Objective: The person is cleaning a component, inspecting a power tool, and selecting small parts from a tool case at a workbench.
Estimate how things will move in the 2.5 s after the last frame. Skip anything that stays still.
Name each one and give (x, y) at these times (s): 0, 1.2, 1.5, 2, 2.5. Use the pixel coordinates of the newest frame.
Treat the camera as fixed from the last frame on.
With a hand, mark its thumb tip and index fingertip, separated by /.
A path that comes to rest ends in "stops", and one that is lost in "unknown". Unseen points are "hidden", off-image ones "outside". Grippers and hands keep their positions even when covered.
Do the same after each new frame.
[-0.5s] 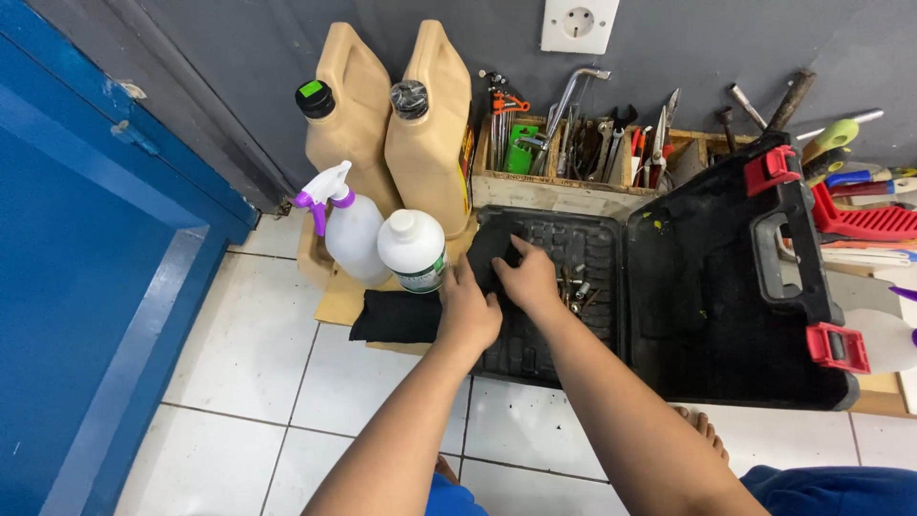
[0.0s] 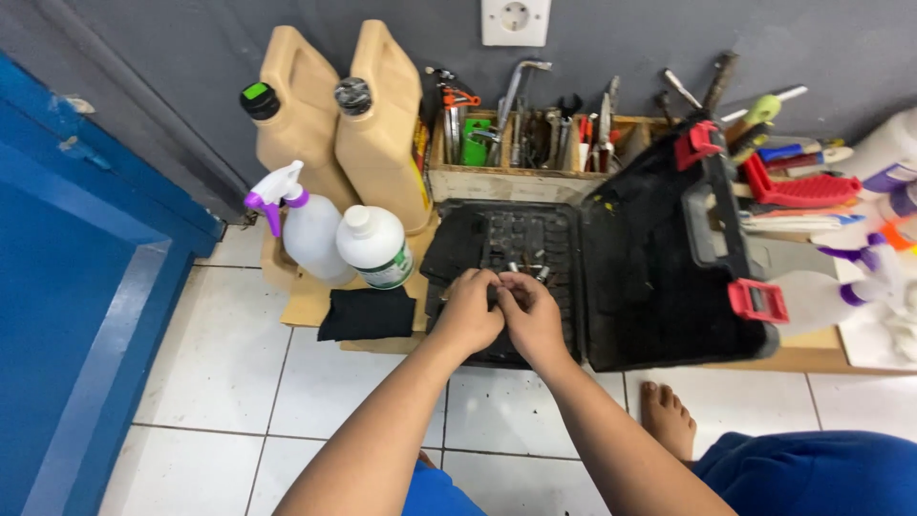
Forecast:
translucent spray bottle with purple trigger: (817, 298) (817, 298) (806, 308) (819, 330) (754, 387)
left hand: (495, 306)/(499, 289) (757, 380)/(746, 327) (817, 363)/(812, 288) (855, 368)/(839, 306) (774, 438)/(747, 377)
right hand: (497, 292)/(498, 278) (815, 330)/(898, 348) (858, 304)/(892, 297) (866, 319)/outside (816, 384)/(826, 361)

